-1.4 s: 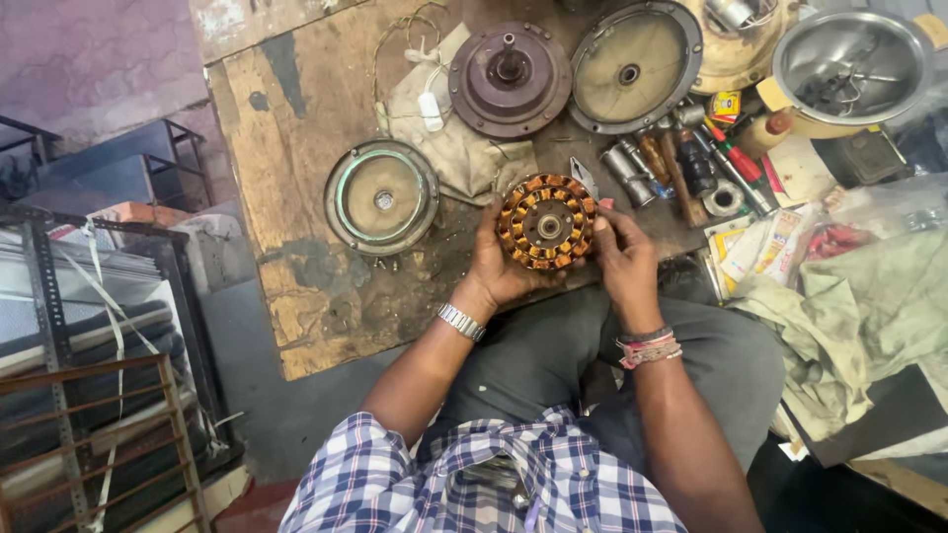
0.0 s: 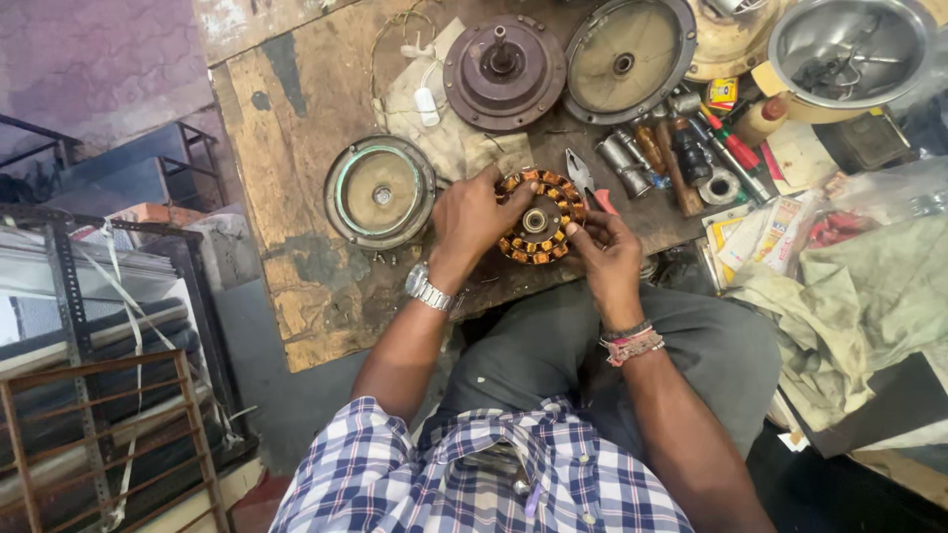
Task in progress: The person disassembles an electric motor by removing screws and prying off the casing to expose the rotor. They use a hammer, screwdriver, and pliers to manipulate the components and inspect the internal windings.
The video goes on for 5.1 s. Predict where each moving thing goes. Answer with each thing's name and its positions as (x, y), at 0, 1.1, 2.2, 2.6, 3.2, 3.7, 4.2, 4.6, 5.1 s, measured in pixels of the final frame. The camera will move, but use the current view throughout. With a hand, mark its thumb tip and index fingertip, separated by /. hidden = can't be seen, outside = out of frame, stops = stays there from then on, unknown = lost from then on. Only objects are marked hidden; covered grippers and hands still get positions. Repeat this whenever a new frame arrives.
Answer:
left hand: (532, 187)/(502, 181) (531, 187)/(500, 183) (527, 199)/(506, 182) (511, 185)/(507, 172) (519, 190)/(503, 172) (516, 209)/(500, 178) (499, 202)/(499, 177) (513, 207)/(491, 187) (520, 247)/(517, 212)

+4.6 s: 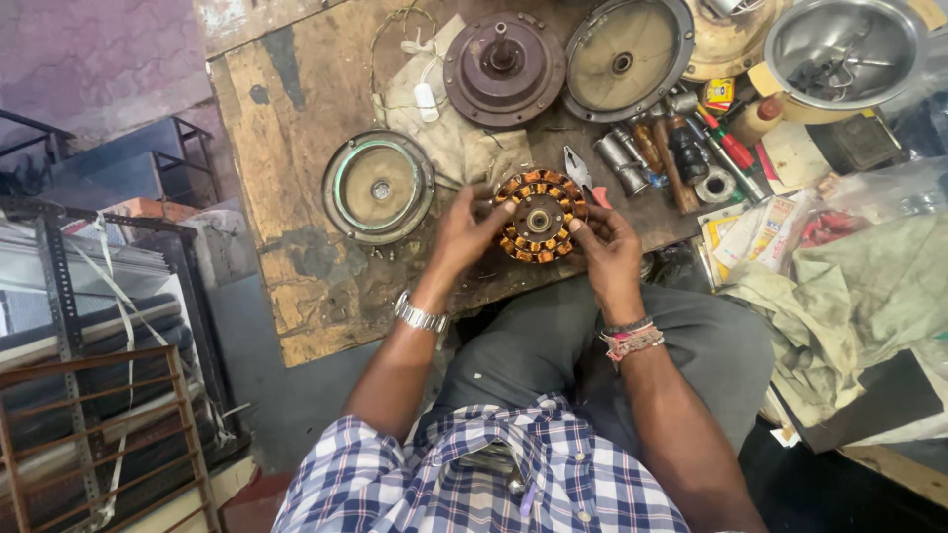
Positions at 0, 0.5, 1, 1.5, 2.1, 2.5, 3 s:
copper-wound motor stator: (538, 216) (550, 214) (543, 193) (533, 209) stops
left hand: (513, 204)/(491, 183) (519, 244)/(517, 209) (507, 228)/(512, 185) (552, 253)/(509, 183) stops
right hand: (576, 223)/(580, 210) (576, 225)/(580, 200) (573, 237)/(573, 209) (596, 216)/(594, 202) (560, 227)/(564, 220) (562, 224)/(572, 221) (569, 234)/(566, 223)

